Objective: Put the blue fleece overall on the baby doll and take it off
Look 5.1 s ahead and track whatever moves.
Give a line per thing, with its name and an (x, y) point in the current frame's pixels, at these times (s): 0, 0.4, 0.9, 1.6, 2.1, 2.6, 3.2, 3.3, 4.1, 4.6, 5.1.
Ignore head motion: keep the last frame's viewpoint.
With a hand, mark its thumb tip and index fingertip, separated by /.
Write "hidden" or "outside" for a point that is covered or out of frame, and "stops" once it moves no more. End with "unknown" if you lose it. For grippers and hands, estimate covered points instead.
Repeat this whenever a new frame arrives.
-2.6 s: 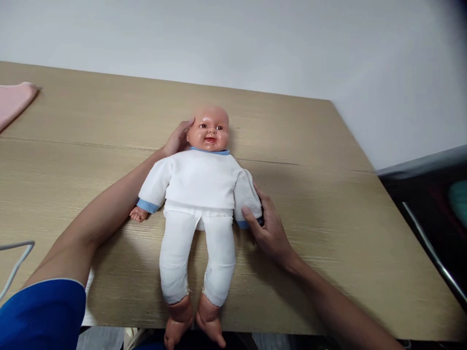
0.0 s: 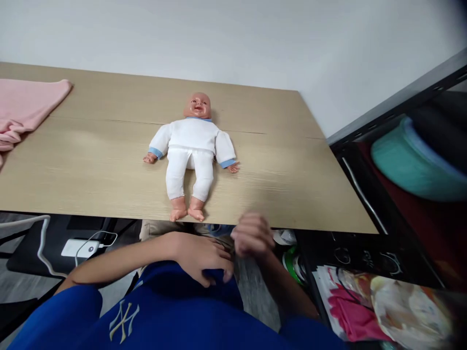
blue fleece overall: (219, 229) (219, 229) (221, 253) (235, 295) (227, 348) (230, 308) (215, 292) (214, 295) (209, 307) outside (172, 333)
left hand: (212, 290)/(218, 282) (203, 249)/(203, 242) unknown

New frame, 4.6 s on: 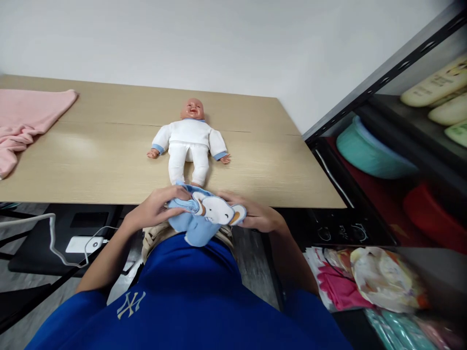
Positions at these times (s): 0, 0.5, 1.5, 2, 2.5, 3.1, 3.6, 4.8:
blue fleece overall: (203, 215) (199, 215) (192, 219) (187, 221) (192, 207) (193, 187) (186, 188) (192, 167)
left hand: (187, 210)/(191, 205) (180, 224)/(177, 217) (179, 223)/(183, 219) (168, 244)/(181, 218) (178, 201)/(180, 196) (181, 182)/(183, 177) (176, 186)/(173, 182) (174, 171)/(177, 164)
right hand: (230, 228)/(211, 217) (203, 204)/(193, 198) (198, 220)/(187, 209) (192, 257)/(172, 219) (193, 202)/(193, 200) (194, 179)/(195, 172) (188, 186)/(188, 179) (193, 171)/(188, 158)

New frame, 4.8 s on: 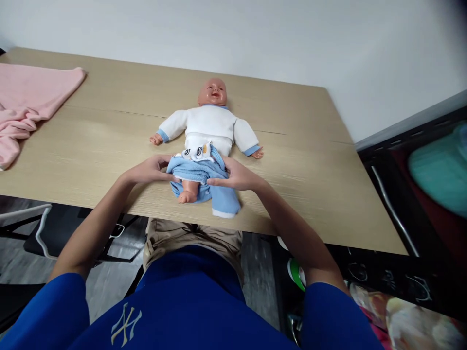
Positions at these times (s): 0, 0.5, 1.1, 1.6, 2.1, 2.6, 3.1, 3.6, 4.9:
blue fleece overall: (204, 177) (211, 182) (218, 186) (218, 185) (218, 179) (218, 176) (219, 194) (217, 194) (216, 189)
left hand: (181, 182)/(187, 170) (201, 160)/(196, 150) (211, 186)/(207, 176) (225, 173)/(218, 174) (214, 181)/(212, 181) (207, 188)/(205, 177) (214, 181)/(218, 173) (215, 186)/(221, 173) (217, 189)/(227, 172)
right hand: (205, 184)/(200, 164) (226, 162)/(220, 162) (229, 183)/(238, 184) (240, 192)/(222, 182) (232, 190)/(215, 178) (224, 192)/(215, 174) (226, 196)/(231, 191) (231, 196)/(232, 190) (229, 194)/(238, 184)

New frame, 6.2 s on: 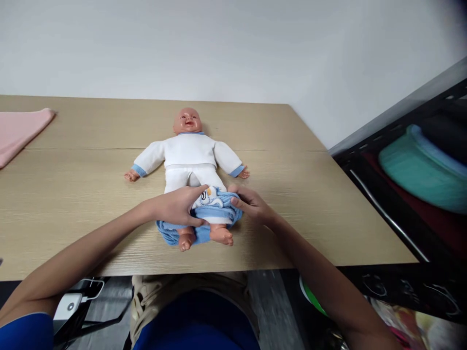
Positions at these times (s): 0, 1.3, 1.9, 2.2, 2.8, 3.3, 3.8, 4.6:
blue fleece overall: (207, 213) (192, 202) (192, 194) (189, 184) (195, 188) (194, 185) stops
left hand: (207, 223)/(209, 203) (172, 186)/(168, 183) (172, 175)/(170, 174) (172, 161)/(167, 164) (171, 167)/(167, 168) (173, 162)/(167, 166) (168, 158)/(166, 158) (159, 154)/(159, 158)
right hand: (229, 197)/(229, 204) (211, 182)/(215, 180) (209, 169)/(212, 169) (206, 160)/(208, 162) (214, 167)/(214, 170) (209, 155)/(214, 162) (216, 156)/(216, 158) (219, 156)/(223, 149)

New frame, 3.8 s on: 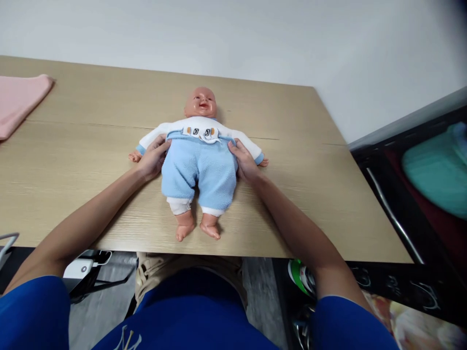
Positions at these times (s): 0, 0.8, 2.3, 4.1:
baby doll in white outfit: (200, 126) (200, 126) (194, 137) (192, 127)
blue fleece overall: (199, 168) (197, 171) (192, 175) (194, 172)
left hand: (175, 141)/(173, 141) (166, 136)/(165, 141) (148, 137)/(150, 142) (177, 121)/(176, 127)
right hand: (227, 142)/(226, 145) (230, 142)/(234, 135) (168, 135)/(170, 136) (186, 122)/(192, 122)

